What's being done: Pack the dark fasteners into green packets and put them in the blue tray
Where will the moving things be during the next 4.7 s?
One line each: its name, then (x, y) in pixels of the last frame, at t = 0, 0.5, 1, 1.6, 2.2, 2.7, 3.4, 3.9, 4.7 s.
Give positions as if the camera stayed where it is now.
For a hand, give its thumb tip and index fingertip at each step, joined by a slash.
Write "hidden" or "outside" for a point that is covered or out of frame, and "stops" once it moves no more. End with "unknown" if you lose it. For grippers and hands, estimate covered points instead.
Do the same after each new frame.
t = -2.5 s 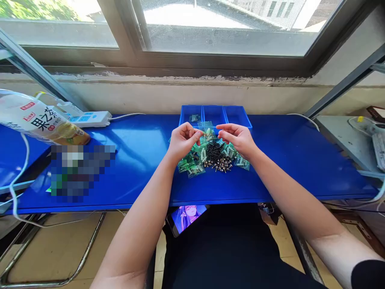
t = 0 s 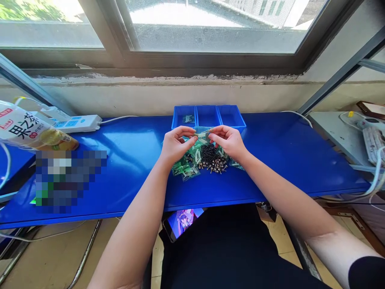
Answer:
small green translucent packet: (203, 134) (202, 137) (201, 139) (200, 136) (201, 133) (202, 135) (203, 136) (205, 141) (187, 118)
left hand: (198, 138)/(195, 132) (197, 138)/(195, 136) (197, 139)/(196, 138) (196, 138)/(196, 136) (197, 137)/(192, 130) (196, 138)/(197, 134) (197, 138)/(191, 132) (204, 141)/(202, 134) (185, 123)/(185, 123)
right hand: (209, 136)/(210, 132) (208, 137)/(208, 135) (208, 138)/(208, 136) (211, 133)/(208, 134) (207, 140)/(208, 131) (208, 138)/(208, 135) (210, 136)/(215, 132) (209, 137)/(214, 129) (215, 129)/(213, 130)

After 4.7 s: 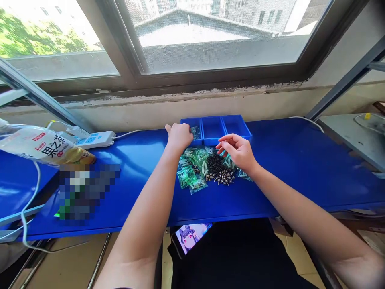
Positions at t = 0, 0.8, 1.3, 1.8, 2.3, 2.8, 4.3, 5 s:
small green translucent packet: hidden hidden (205, 151) (212, 149) stops
left hand: (192, 135)/(191, 136) (196, 139)/(197, 140) (193, 138)/(195, 140) (208, 147)/(209, 141) (205, 145)/(204, 146) (208, 147)/(208, 143) (210, 148)/(209, 149) (208, 147)/(208, 145)
right hand: (222, 143)/(220, 143) (212, 163)/(208, 163) (214, 158)/(205, 152) (218, 148)/(215, 146) (217, 148)/(215, 140) (217, 148)/(216, 146) (217, 146)/(216, 143) (217, 146)/(217, 143)

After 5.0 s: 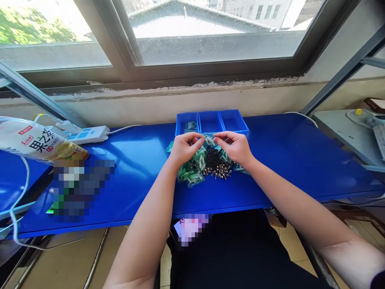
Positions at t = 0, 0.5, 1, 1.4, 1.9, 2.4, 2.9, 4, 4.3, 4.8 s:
right hand: (214, 139)/(213, 137) (214, 140)/(213, 137) (217, 138)/(214, 135) (216, 138)/(215, 137) (216, 137)/(217, 129) (217, 137)/(216, 136) (219, 134)/(216, 137) (215, 139)/(216, 138) (217, 138)/(214, 136) (215, 140)/(218, 139)

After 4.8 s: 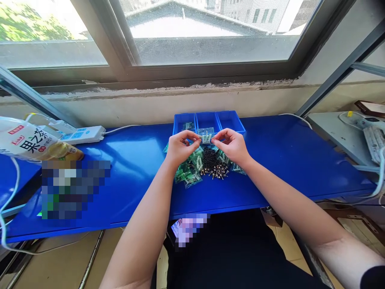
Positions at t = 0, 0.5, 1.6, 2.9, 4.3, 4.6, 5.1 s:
small green translucent packet: (206, 136) (209, 139) (206, 147) (207, 146) (207, 141) (207, 134) (207, 139)
right hand: (212, 141)/(215, 140) (215, 138)/(216, 134) (211, 145)/(211, 134) (212, 142)/(213, 132) (210, 141)/(211, 140) (212, 141)/(211, 139) (213, 138)/(212, 135)

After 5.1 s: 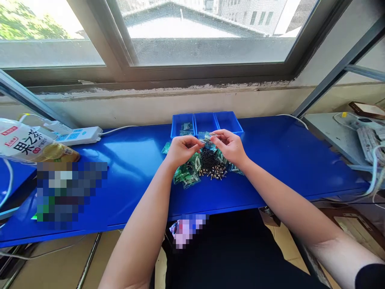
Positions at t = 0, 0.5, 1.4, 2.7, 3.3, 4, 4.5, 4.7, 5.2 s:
left hand: (204, 146)/(203, 147) (202, 142)/(201, 139) (200, 140)/(201, 139) (208, 148)/(205, 136) (205, 146)/(203, 143) (204, 143)/(201, 140) stops
right hand: (211, 139)/(211, 136) (209, 143)/(208, 139) (211, 140)/(210, 137) (207, 146)/(207, 138) (206, 150)/(206, 137) (210, 141)/(211, 137) stops

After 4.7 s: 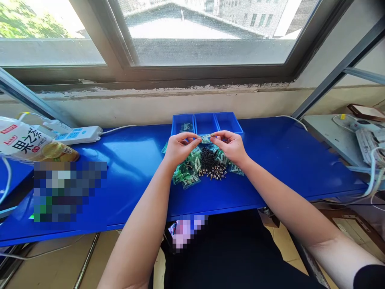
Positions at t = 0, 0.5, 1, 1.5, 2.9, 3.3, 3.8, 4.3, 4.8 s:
small green translucent packet: (206, 139) (205, 137) (180, 125) (188, 126) stops
small green translucent packet: hidden hidden hidden hidden hidden (195, 152) (212, 143) (203, 145) (203, 140)
left hand: (202, 141)/(200, 140) (201, 142)/(201, 140) (176, 128)/(175, 123) (177, 134)/(178, 127) (174, 129)/(179, 131) (174, 130)/(179, 132) (185, 132)/(190, 133) (201, 140)/(199, 142) (199, 137)/(197, 138)
right hand: (210, 140)/(211, 137) (212, 140)/(210, 139) (210, 141)/(210, 140) (209, 142)/(209, 140) (199, 163)/(197, 164) (192, 163)/(187, 155) (210, 142)/(209, 129) (208, 144)/(207, 129) (210, 139)/(210, 137)

